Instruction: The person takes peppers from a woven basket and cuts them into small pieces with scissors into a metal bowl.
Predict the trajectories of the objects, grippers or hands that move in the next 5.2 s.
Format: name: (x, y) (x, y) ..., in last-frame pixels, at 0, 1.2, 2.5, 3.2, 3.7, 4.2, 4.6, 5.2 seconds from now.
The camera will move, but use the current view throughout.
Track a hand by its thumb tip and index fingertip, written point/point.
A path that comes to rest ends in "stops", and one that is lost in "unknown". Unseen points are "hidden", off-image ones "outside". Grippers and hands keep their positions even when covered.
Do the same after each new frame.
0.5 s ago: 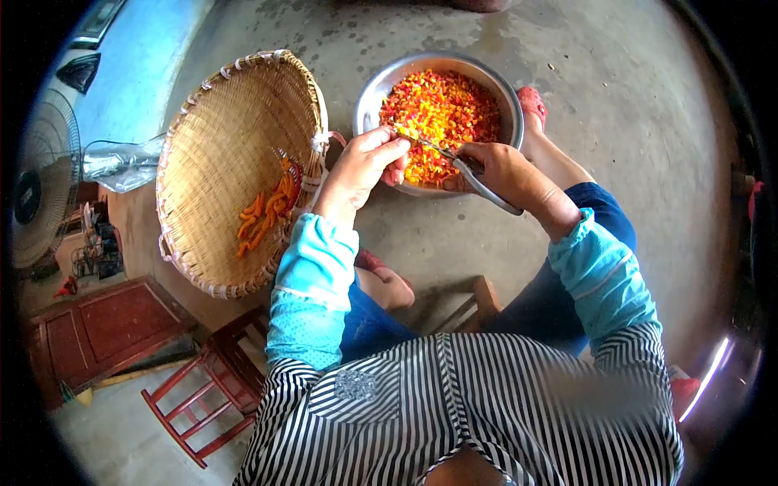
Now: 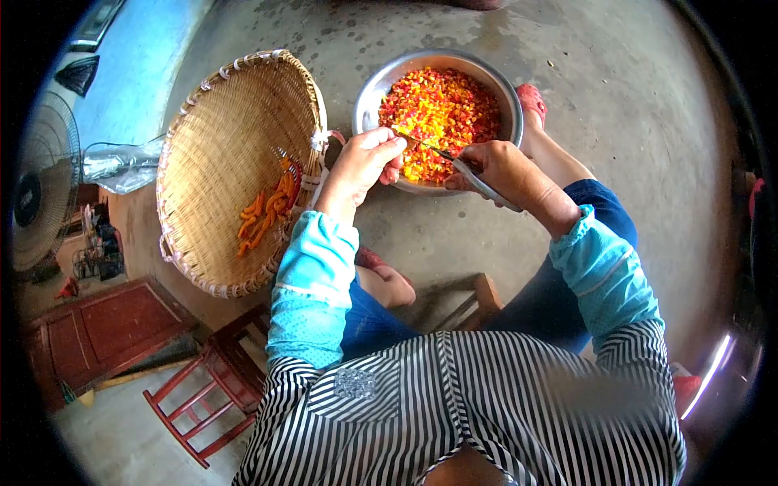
left hand: (402, 140)/(400, 153) (388, 128)/(393, 130) (401, 134)/(403, 133) (400, 133)/(405, 133) (397, 133)/(401, 130) (394, 132)/(397, 134) (401, 132)/(404, 130) (400, 135)/(404, 133)

